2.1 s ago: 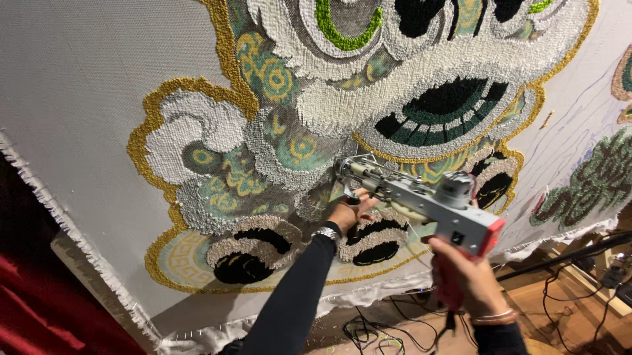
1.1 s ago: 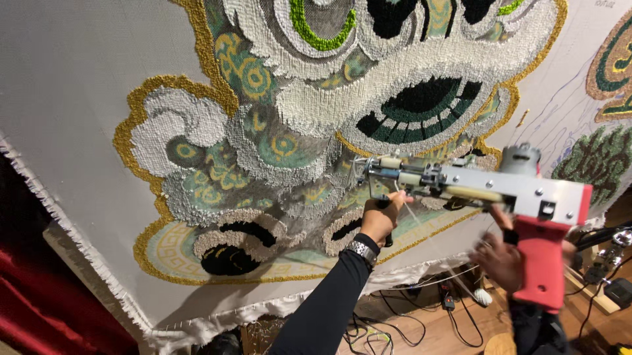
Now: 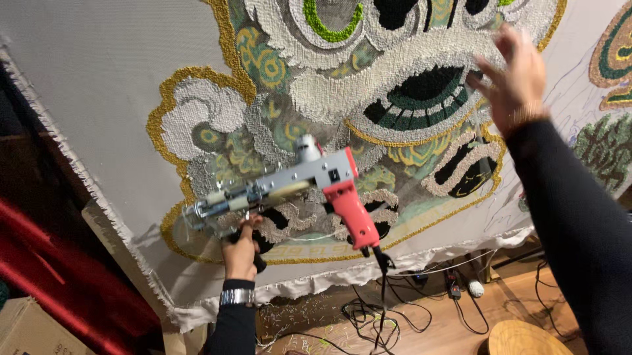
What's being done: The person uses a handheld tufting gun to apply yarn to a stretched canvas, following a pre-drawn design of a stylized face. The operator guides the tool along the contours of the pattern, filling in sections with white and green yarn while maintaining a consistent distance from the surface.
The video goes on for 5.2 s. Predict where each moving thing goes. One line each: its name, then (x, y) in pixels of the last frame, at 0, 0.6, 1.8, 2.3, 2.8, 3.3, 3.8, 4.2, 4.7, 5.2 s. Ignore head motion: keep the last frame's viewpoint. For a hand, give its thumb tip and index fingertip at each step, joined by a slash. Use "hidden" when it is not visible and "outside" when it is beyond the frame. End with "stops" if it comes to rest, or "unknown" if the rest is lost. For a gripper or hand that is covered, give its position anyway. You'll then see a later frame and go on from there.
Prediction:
grey and red tufting gun: (296, 182) (254, 246) (407, 223) (465, 214) (457, 216) (447, 219) (443, 220) (426, 226) (397, 229) (381, 235)
white yarn strand: hidden (450, 178) (330, 299) stops
left hand: (249, 217)/(256, 217) (209, 279)/(207, 280) (353, 227)/(353, 227) (404, 210)/(400, 222) (391, 218)/(391, 224) (383, 223)/(381, 229) (383, 222)/(380, 231) (368, 235)/(367, 243) (343, 241)/(343, 248) (321, 244)/(323, 251)
right hand: (514, 33)/(488, 38) (492, 89)/(470, 99) (454, 237)/(427, 250) (480, 234)/(480, 241) (473, 234)/(469, 242) (462, 239)/(458, 244) (460, 240)/(455, 247) (446, 244)/(443, 251) (419, 247)/(414, 253) (400, 254)/(397, 257)

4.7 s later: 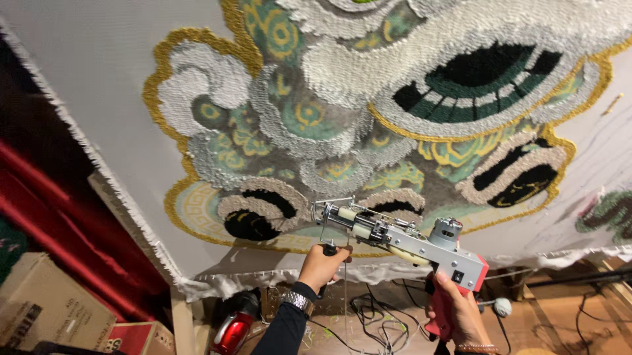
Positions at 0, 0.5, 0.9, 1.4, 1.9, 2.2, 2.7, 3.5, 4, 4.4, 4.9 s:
grey and red tufting gun: (417, 247) (394, 251) (351, 253) (305, 242) (284, 230) (278, 227) (272, 228) (275, 231) (272, 230) (263, 225) (232, 223)
left hand: (348, 249)/(347, 257) (320, 251)/(321, 259) (279, 251)/(283, 257) (241, 239)/(247, 241) (229, 233)/(232, 235) (226, 234)/(223, 237) (224, 227)/(226, 233) (224, 236)/(222, 240) (224, 233)/(220, 240) (228, 220)/(225, 226) (208, 201)/(197, 205)
right hand: (442, 274)/(435, 278) (416, 279)/(410, 281) (368, 282)/(369, 283) (314, 273)/(318, 280) (283, 262)/(290, 270) (274, 258)/(281, 269) (267, 260)/(275, 271) (265, 259)/(273, 272) (265, 259)/(271, 270) (241, 254)/(247, 266) (193, 259)/(209, 263)

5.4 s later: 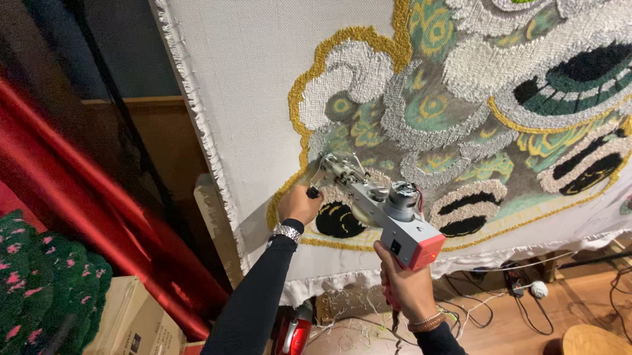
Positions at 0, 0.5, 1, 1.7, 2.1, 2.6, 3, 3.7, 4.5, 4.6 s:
grey and red tufting gun: (383, 212) (397, 209) (447, 228) (433, 235) (426, 229) (405, 221) (384, 216) (391, 212) (439, 223) (445, 225)
left hand: (324, 193)/(314, 194) (347, 196)/(344, 196) (373, 212)/(374, 219) (360, 230)/(361, 232) (357, 225)/(350, 233) (352, 212)/(346, 219) (333, 200)/(322, 205) (337, 196)/(323, 211) (368, 217)/(370, 207) (378, 216)/(371, 209)
right hand: (377, 247)/(387, 270) (396, 245)/(399, 255) (463, 263)/(439, 258) (446, 269)/(427, 267) (439, 260)/(423, 263) (407, 252)/(405, 268) (380, 245)/(373, 256) (390, 241)/(383, 253) (457, 257)/(429, 261) (464, 261)/(434, 264)

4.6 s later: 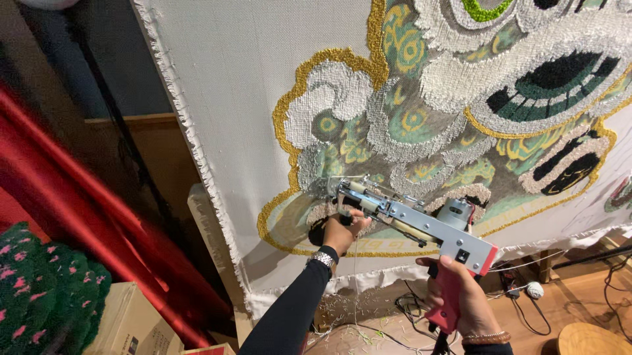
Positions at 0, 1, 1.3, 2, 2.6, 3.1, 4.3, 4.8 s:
grey and red tufting gun: (429, 227) (452, 249) (447, 250) (432, 250) (432, 244) (425, 237) (380, 225) (387, 221)
left hand: (366, 220)/(360, 213) (382, 236)/(379, 239) (383, 239)/(378, 239) (377, 240)/(371, 242) (369, 239)/(365, 241) (363, 239)/(360, 244) (326, 208)/(310, 204) (331, 205)/(318, 206)
right hand: (445, 260)/(419, 265) (467, 285)/(446, 284) (464, 289)/(438, 286) (447, 285)/(429, 286) (446, 277)/(427, 281) (440, 268)/(417, 275) (374, 254)/(369, 265) (384, 246)/(377, 258)

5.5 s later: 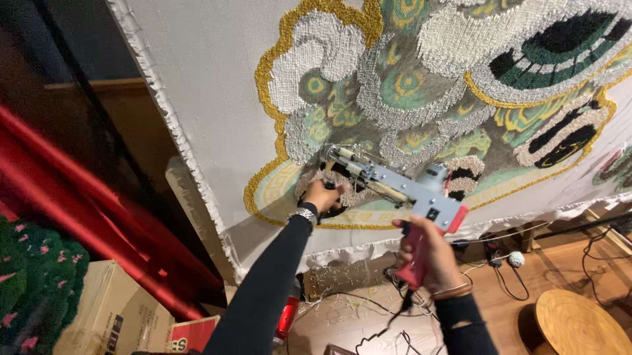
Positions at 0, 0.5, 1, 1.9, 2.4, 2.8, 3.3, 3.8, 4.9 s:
grey and red tufting gun: (409, 191) (454, 197) (443, 205) (450, 211) (448, 209) (444, 210) (440, 206) (434, 203) (390, 193)
left hand: (348, 185)/(339, 192) (381, 195)/(386, 199) (369, 214)/(351, 215) (318, 169)/(324, 136) (339, 177)/(323, 144) (379, 211)/(363, 188) (368, 209)/(363, 214) (362, 210)/(359, 213) (332, 186)/(322, 186)
right hand: (415, 219)/(395, 226) (476, 226)/(445, 232) (464, 236)/(447, 240) (464, 243)/(435, 245) (462, 241)/(432, 243) (465, 244)/(433, 248) (458, 238)/(429, 243) (453, 232)/(423, 238) (389, 223)/(387, 225)

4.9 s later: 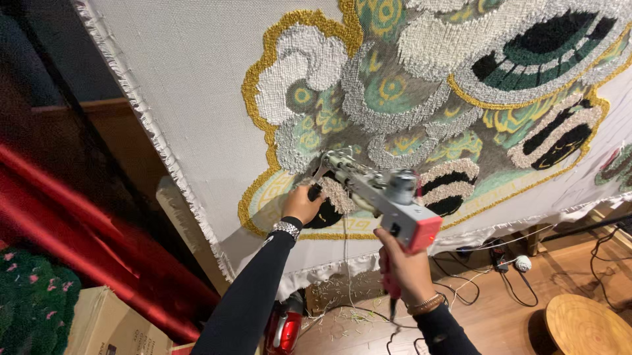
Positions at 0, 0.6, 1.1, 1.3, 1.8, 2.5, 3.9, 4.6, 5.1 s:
grey and red tufting gun: (383, 202) (395, 197) (396, 195) (402, 195) (445, 209) (433, 213) (388, 198) (391, 193) (394, 193)
left hand: (326, 196)/(317, 196) (320, 194)/(313, 187) (322, 193)/(316, 187) (330, 193)/(321, 190) (379, 208)/(378, 203) (363, 216)/(360, 220) (323, 194)/(312, 200) (323, 189)/(315, 191) (326, 188)/(314, 194)
right hand: (380, 232)/(379, 235) (392, 223)/(378, 236) (396, 223)/(382, 236) (403, 222)/(383, 231) (462, 242)/(432, 249) (451, 245)/(420, 252) (385, 227)/(374, 235) (391, 222)/(378, 234) (395, 222)/(382, 234)

